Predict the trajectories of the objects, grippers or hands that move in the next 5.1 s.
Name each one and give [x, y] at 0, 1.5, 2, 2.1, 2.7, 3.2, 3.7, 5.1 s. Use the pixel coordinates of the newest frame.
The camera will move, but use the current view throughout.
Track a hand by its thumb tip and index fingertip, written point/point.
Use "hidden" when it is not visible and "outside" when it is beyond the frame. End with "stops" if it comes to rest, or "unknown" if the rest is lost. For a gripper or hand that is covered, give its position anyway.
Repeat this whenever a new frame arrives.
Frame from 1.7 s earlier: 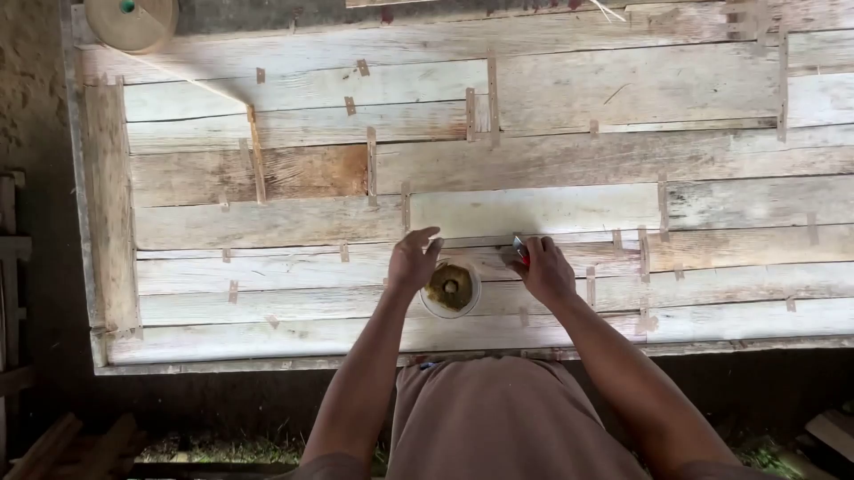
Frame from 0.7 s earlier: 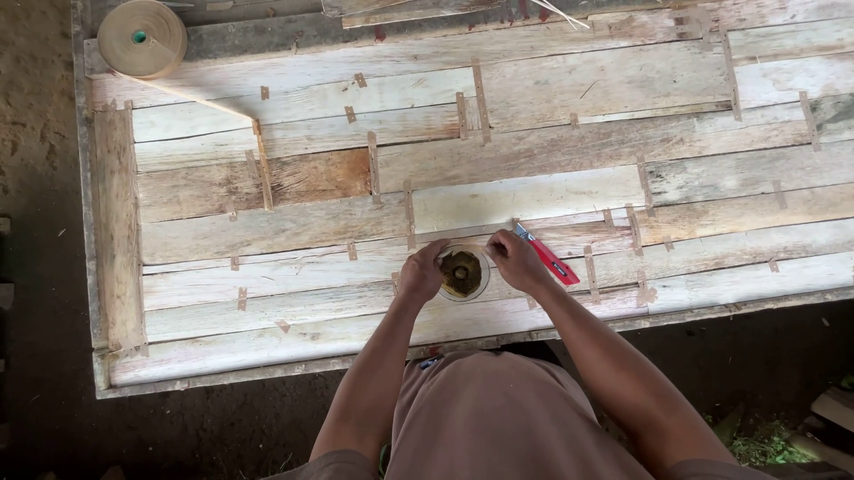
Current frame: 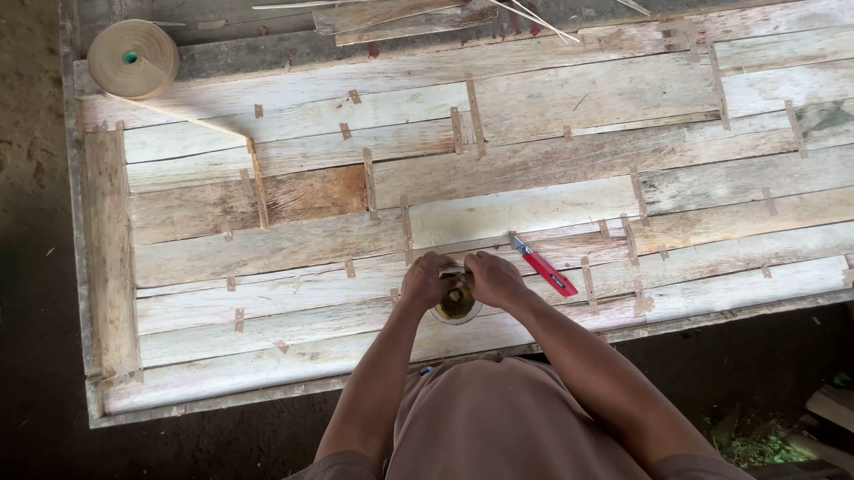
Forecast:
short strip of brown tape: [455, 271] [507, 195] [516, 197] [520, 193] [505, 200] [506, 204] [507, 205] [534, 146]
left hand: [458, 282]/[453, 264] [495, 217]/[494, 191] [493, 218]/[497, 188] [493, 217]/[497, 187] [490, 217]/[497, 189] [487, 213]/[506, 190] [489, 215]/[506, 190] [496, 219]/[509, 201]
right hand: [466, 274]/[469, 271] [514, 202]/[513, 212] [522, 203]/[521, 211] [527, 201]/[525, 209] [512, 201]/[510, 208] [510, 201]/[507, 212] [512, 202]/[512, 212] [497, 189]/[536, 153]

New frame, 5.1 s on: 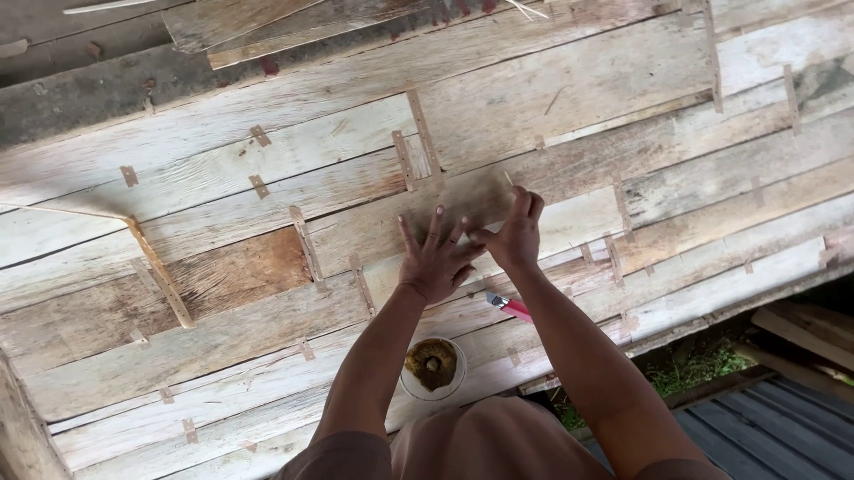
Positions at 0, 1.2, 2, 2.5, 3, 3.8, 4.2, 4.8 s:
short strip of brown tape: [508, 181] [501, 186] [465, 125] [465, 89] [467, 90] [457, 319] [455, 341] [449, 352]
left hand: [472, 269]/[485, 244] [474, 268]/[487, 243] [434, 216]/[421, 177] [434, 181]/[410, 143] [432, 181]/[417, 141] [449, 327]/[450, 319] [445, 345]/[446, 346] [437, 356]/[436, 357]
right hand: [470, 237]/[511, 191] [479, 233]/[506, 196] [432, 175]/[470, 135] [431, 143]/[467, 101] [437, 132]/[469, 102] [462, 328]/[463, 318] [454, 343]/[457, 328] [461, 350]/[461, 345]

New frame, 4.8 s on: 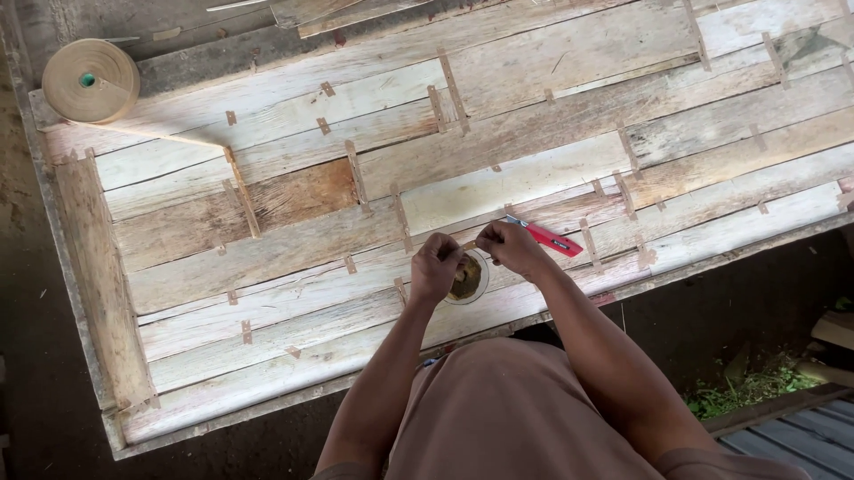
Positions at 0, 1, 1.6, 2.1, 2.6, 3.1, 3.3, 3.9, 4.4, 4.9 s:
short strip of brown tape: [468, 245] [452, 255] [461, 238] [513, 205] [587, 117] [595, 32] [584, 29] [574, 20] stops
left hand: [458, 249]/[457, 249] [457, 262]/[442, 252] [453, 262]/[441, 255] [519, 209]/[503, 209] [579, 112]/[575, 109] [583, 25]/[583, 22] [576, 27]/[575, 25] [558, 5]/[558, 2] [552, 34]/[566, 2] [568, 36]/[573, 10]
right hand: [478, 242]/[479, 242] [463, 257]/[469, 255] [485, 233]/[489, 232] [529, 198]/[532, 198] [601, 119]/[591, 130] [604, 37]/[602, 48] [590, 27]/[592, 34] [579, 28]/[574, 42] [574, 27]/[570, 39] [569, 27]/[566, 39]

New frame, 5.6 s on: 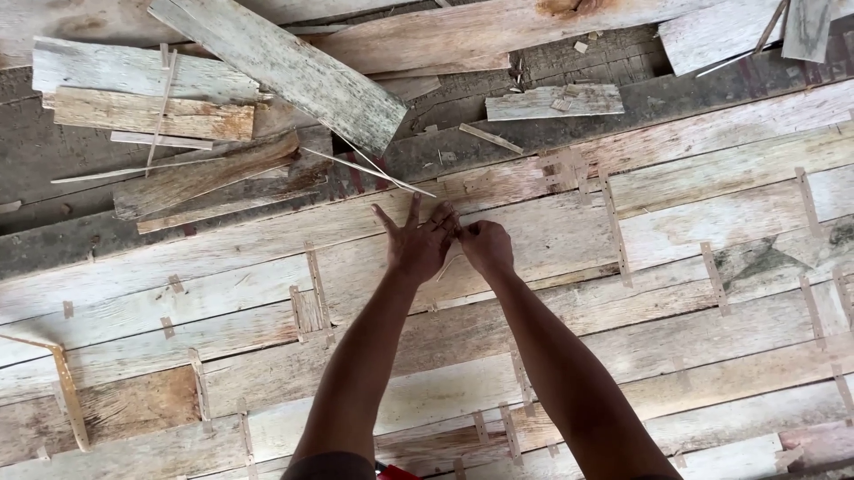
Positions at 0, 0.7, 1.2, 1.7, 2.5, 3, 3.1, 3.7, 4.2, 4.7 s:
red utility knife: [392, 473] [392, 473] [392, 473] [392, 473] hidden hidden hidden hidden outside outside
short strip of brown tape: [456, 223] [457, 230] [457, 226] [454, 206] [446, 204] [454, 218] [456, 227] [454, 214] stops
left hand: [449, 237]/[455, 215] [463, 281]/[458, 222] [455, 303]/[462, 245] [455, 300]/[457, 247] [461, 298]/[461, 247] [466, 273]/[459, 251] [468, 276]/[463, 256] [372, 390]/[371, 392] outside outside
right hand: [457, 230]/[466, 234] [458, 239]/[466, 244] [473, 227]/[476, 237] [459, 223]/[469, 223] [457, 225]/[467, 224] [468, 244]/[473, 244] [468, 246]/[474, 244] [425, 383]/[429, 383] [387, 473]/[395, 469] outside

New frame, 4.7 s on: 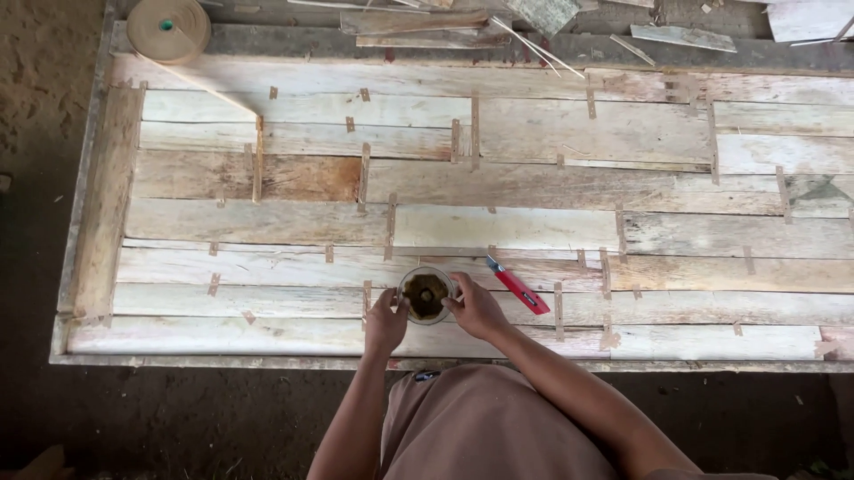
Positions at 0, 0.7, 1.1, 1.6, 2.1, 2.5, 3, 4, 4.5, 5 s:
red utility knife: [518, 287] [512, 275] [582, 282] [637, 288] [615, 263] [484, 255] [440, 247] [385, 143] [389, 145] [404, 177]
clear bowl with brown sponge: [427, 296] [474, 299] [530, 296] [606, 299] [579, 289] [445, 283] [408, 286] [386, 276] stops
left hand: [410, 300]/[401, 291] [449, 305]/[442, 293] [505, 301]/[496, 287] [588, 298]/[571, 287] [546, 290]/[547, 286] [415, 285]/[417, 283] [387, 288]/[383, 289] [342, 183]/[338, 146] [345, 188]/[344, 151] [327, 197]/[333, 174]
right hand: [446, 300]/[450, 276] [510, 293]/[522, 278] [561, 287]/[579, 287] [621, 297]/[636, 297] [602, 269]/[602, 275] [474, 263]/[478, 271] [433, 257]/[441, 263] [361, 149]/[386, 156] [364, 150]/[391, 151] [392, 182]/[412, 177]

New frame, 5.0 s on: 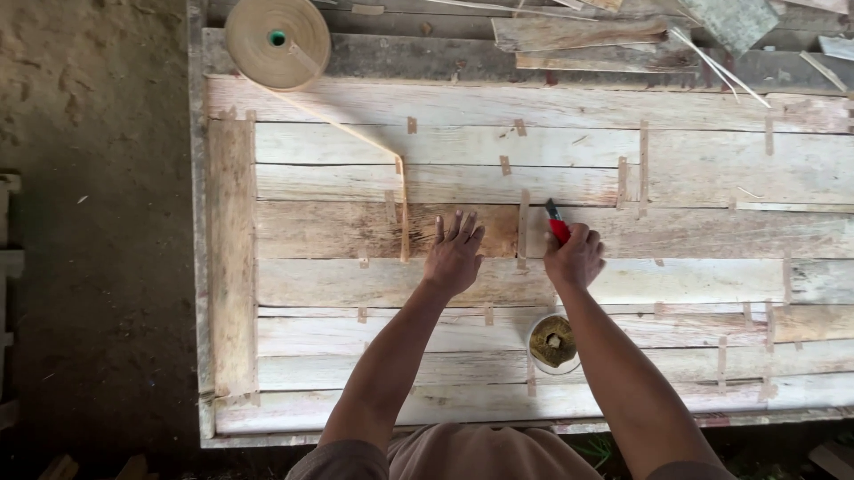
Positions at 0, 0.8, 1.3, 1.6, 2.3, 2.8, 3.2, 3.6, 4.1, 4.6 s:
red utility knife: [558, 227] [564, 245] stops
roll of brown paper tape: [278, 40] [278, 40] [275, 54] [278, 62] [291, 75] stops
short strip of brown tape: hidden hidden hidden hidden [565, 291] [562, 327] [565, 319] stops
left hand: [480, 256]/[482, 228] [409, 233]/[418, 224] [452, 249]/[448, 251] [456, 258]/[452, 261] [499, 282]/[505, 279] [555, 331]/[547, 324] [552, 325]/[546, 324] [555, 327]/[546, 313] [548, 332]/[541, 328] [547, 331]/[541, 333]
right hand: [549, 235]/[572, 230] [416, 235]/[419, 234] [455, 254]/[458, 251] [460, 259]/[461, 259] [560, 310]/[570, 289] [582, 334]/[578, 327] [575, 332]/[577, 320] [576, 333]/[591, 315] [561, 330]/[584, 309] [559, 328]/[581, 310]

